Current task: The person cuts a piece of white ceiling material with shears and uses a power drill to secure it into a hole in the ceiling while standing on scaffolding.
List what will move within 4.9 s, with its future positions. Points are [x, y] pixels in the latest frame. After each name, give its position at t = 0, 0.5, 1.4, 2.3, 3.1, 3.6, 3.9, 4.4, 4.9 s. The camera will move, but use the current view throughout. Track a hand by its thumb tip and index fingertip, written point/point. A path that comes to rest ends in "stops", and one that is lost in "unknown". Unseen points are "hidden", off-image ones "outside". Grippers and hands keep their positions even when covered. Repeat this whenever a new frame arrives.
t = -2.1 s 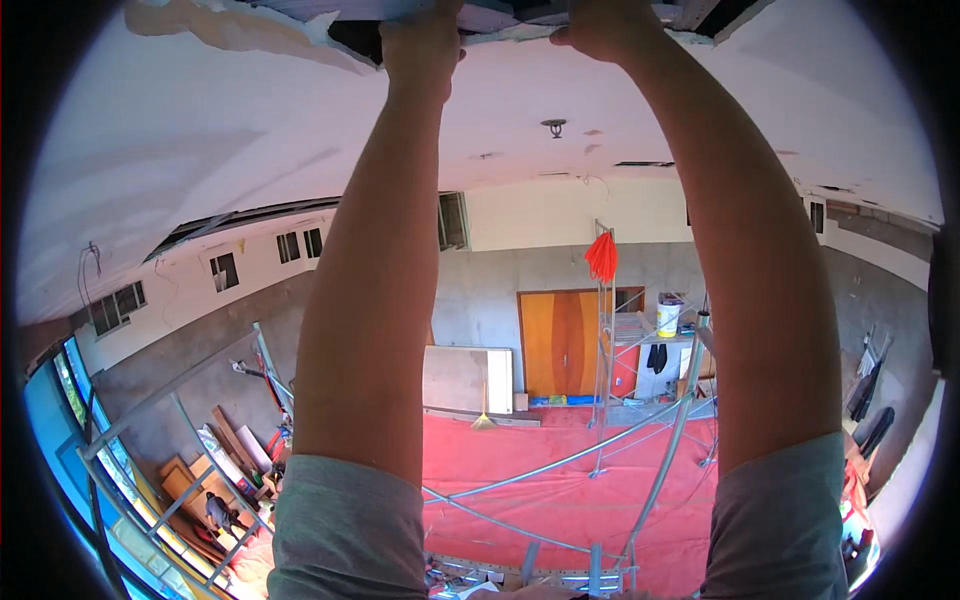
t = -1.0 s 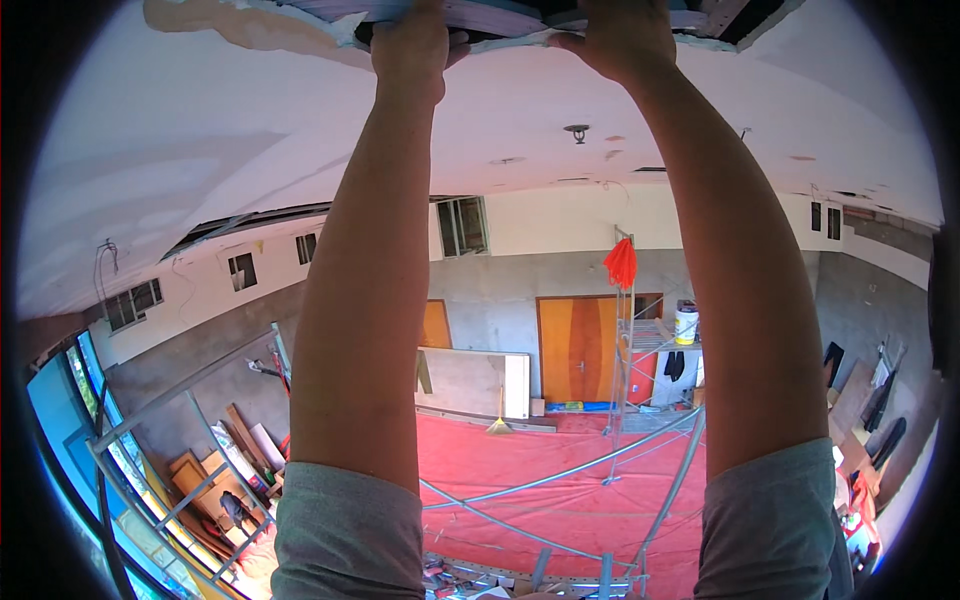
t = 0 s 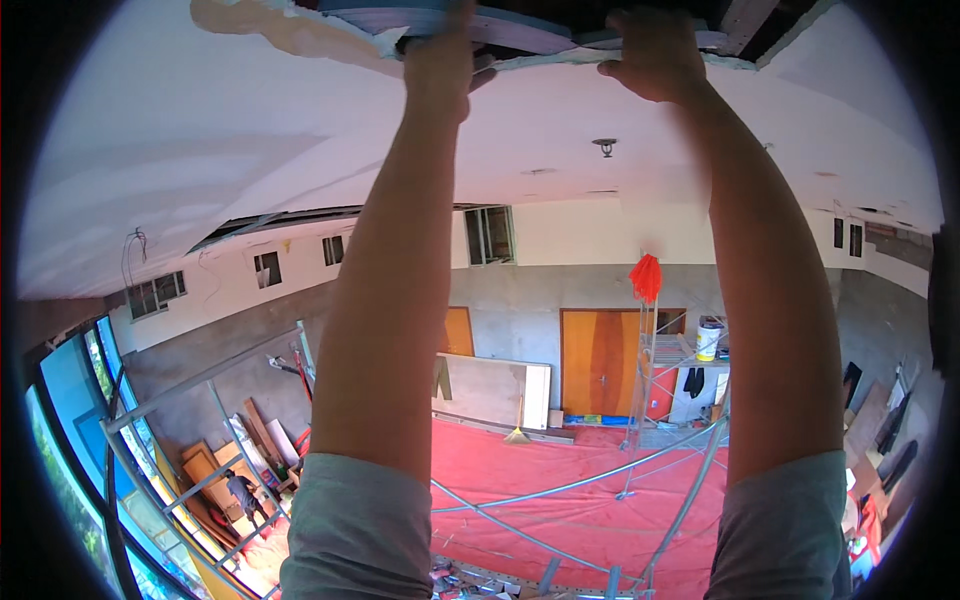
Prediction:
gray metal framing channel: [525, 33] [527, 33] [561, 43] [539, 37] [520, 31] stops
left hand: outside/[465, 28] outside/[456, 20] outside/[471, 6] outside/[458, 1] outside/[469, 30] outside/[456, 28] stops
right hand: [608, 66]/[620, 21] [593, 43]/[617, 4] [615, 46]/[643, 13] [597, 52]/[622, 15] [591, 50]/[618, 23] stops

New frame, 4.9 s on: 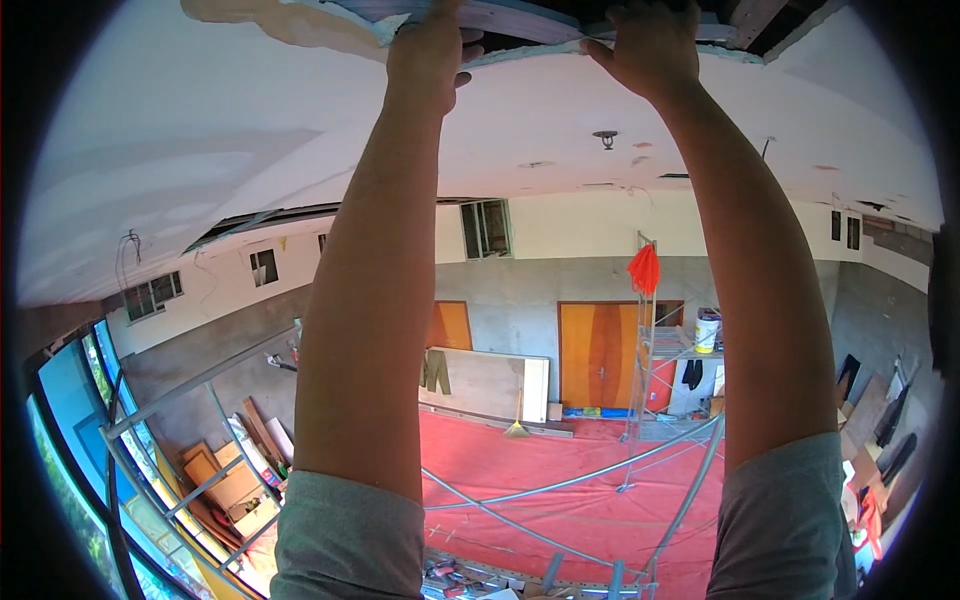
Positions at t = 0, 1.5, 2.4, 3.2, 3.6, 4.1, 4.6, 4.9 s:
gray metal framing channel: [525, 24] [501, 21] [504, 21] hidden hidden hidden hidden hidden
left hand: outside/[457, 19] outside [347, 52]/[365, 15] [449, 509]/[447, 493] [448, 583]/[440, 579] [476, 592]/[470, 587] outside outside
right hand: [596, 44]/[623, 15] [594, 44]/[622, 14] [599, 53]/[617, 12] [673, 268]/[684, 229] [646, 485]/[653, 473] [433, 579]/[429, 577] [378, 571]/[382, 564] [343, 562]/[347, 556]

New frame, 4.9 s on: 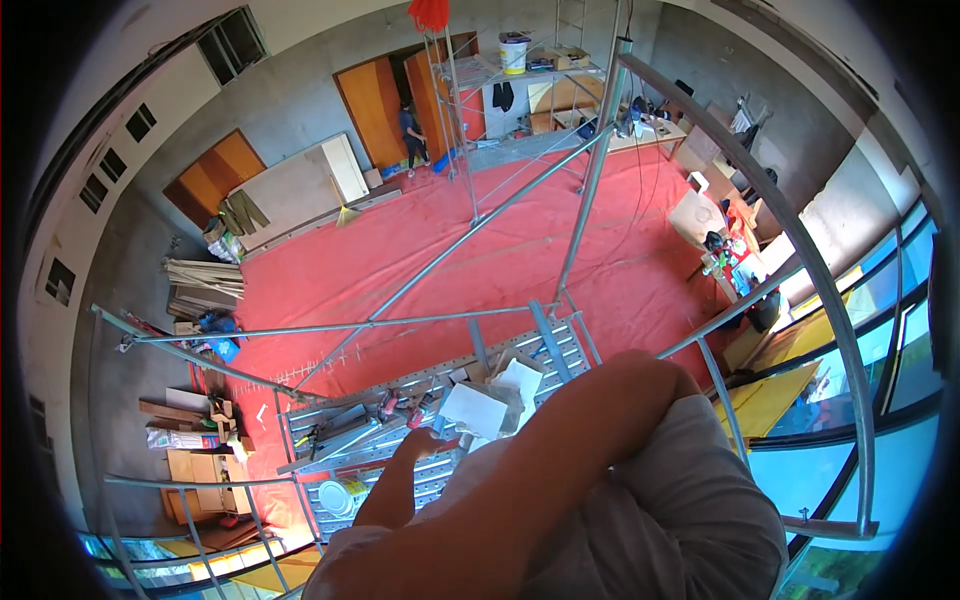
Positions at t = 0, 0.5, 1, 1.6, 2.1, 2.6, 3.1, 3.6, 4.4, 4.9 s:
left hand: [452, 439]/[438, 437] [457, 436]/[439, 432] [444, 455]/[433, 454] [447, 463]/[437, 464] [458, 471]/[450, 476] [455, 429]/[449, 431] [437, 396]/[438, 391] [454, 383]/[458, 370] [462, 379]/[461, 381] [464, 381]/[462, 382]
right hand: outside outside [524, 531]/[492, 526] [562, 420]/[569, 415] [564, 452]/[573, 446] [537, 443]/[543, 435] [495, 403]/[499, 397] [487, 399]/[494, 395] stops

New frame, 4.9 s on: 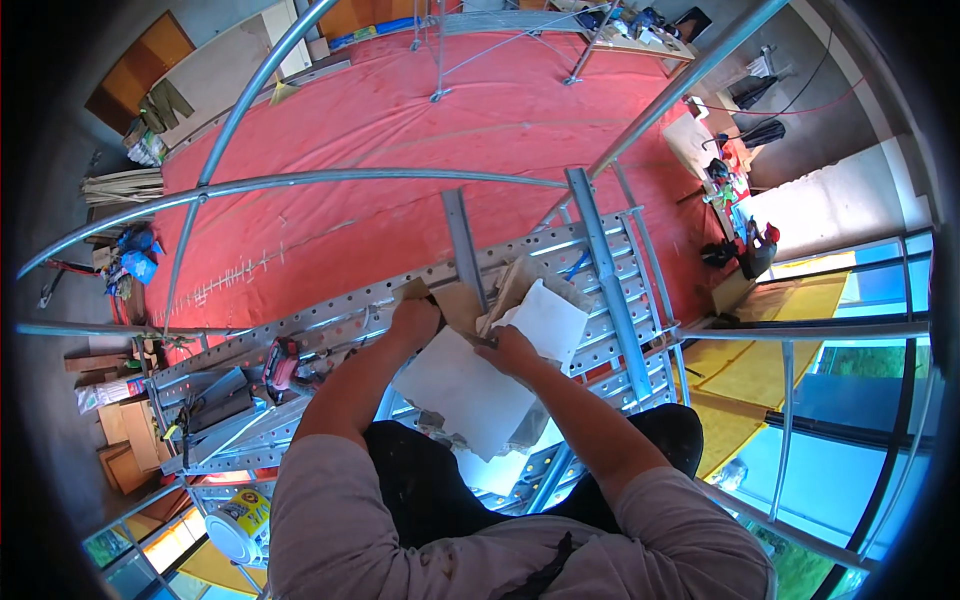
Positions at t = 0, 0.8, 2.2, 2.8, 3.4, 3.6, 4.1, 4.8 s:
red cordless drill: [290, 375] [290, 375] [324, 387] [310, 387] hidden hidden hidden hidden
left hand: [427, 317]/[423, 317] [414, 322]/[412, 322] [314, 390]/[318, 371] [337, 400]/[311, 372] unknown
right hand: [476, 347]/[489, 336] [468, 316]/[476, 317] [470, 292]/[455, 296] [574, 313]/[554, 324] unknown

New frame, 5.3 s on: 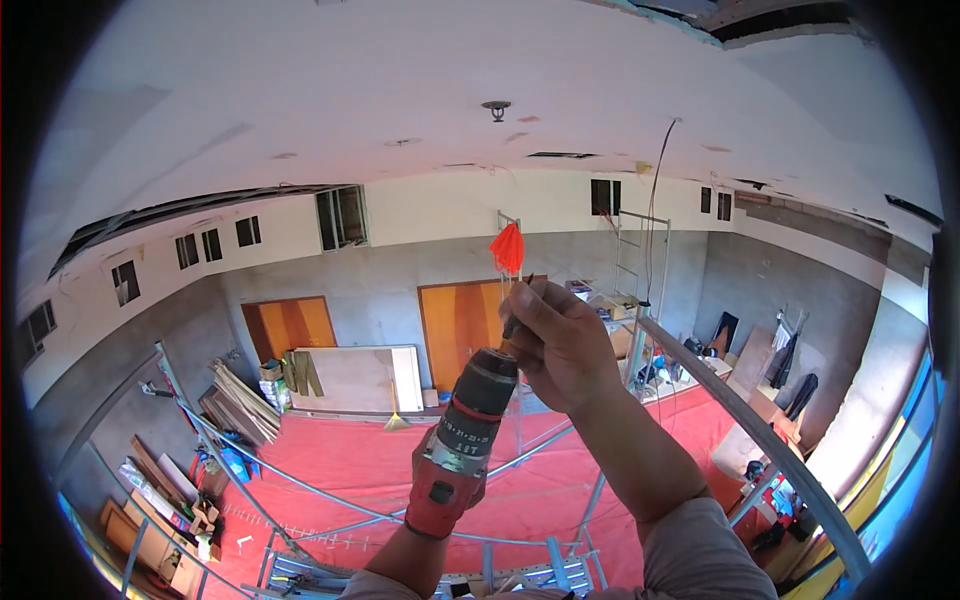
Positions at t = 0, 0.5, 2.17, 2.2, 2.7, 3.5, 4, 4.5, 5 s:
red cordless drill: [462, 444] [476, 427] [192, 258] [190, 253] [151, 233] [456, 193] [531, 151] [541, 147] [539, 145]
black screw: [528, 283] [502, 240] outside outside outside [480, 6] outside stops
gray metal framing channel: [672, 7] [672, 7] outside outside outside outside outside stops
left hand: [469, 440]/[460, 424] [507, 436]/[503, 422] [234, 267]/[191, 241] [228, 264]/[187, 238] [199, 229]/[151, 203] [418, 215]/[429, 189] [535, 186]/[510, 149] [557, 182]/[519, 140] [559, 179]/[526, 142]
right hand: [524, 276]/[517, 295] [482, 246]/[498, 271] outside outside outside outside outside outside outside

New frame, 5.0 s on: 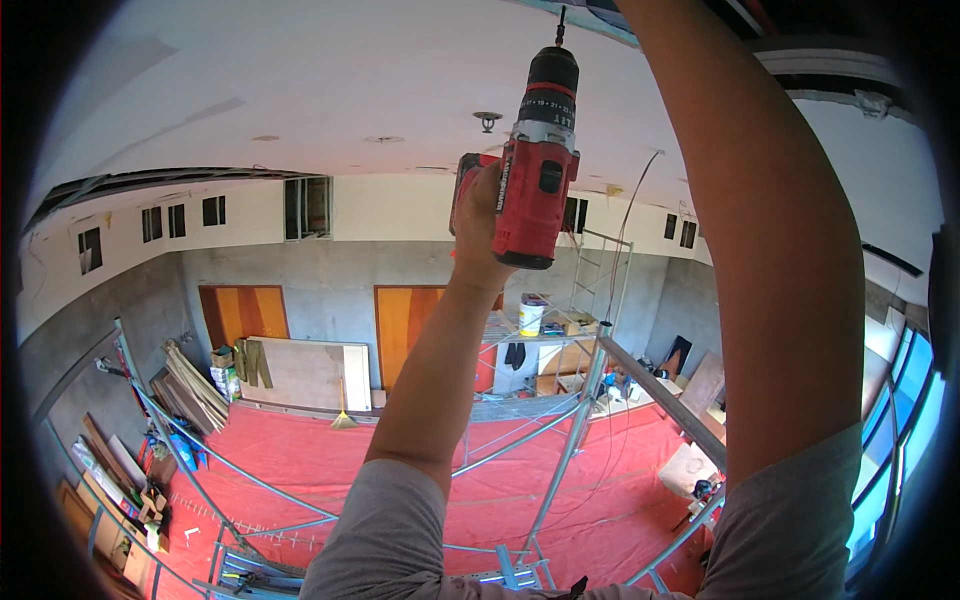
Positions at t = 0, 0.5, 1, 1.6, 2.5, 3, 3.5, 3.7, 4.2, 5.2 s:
gray metal framing channel: [597, 11] [594, 8] [586, 4] outside outside outside stops
left hand: [549, 201]/[523, 161] [545, 196]/[521, 164] [543, 196]/[517, 167] [543, 194]/[517, 164] [546, 194]/[521, 168] [542, 188]/[525, 167] [549, 193]/[524, 168] [537, 188]/[526, 163] [536, 186]/[527, 163] [522, 176]/[524, 163]

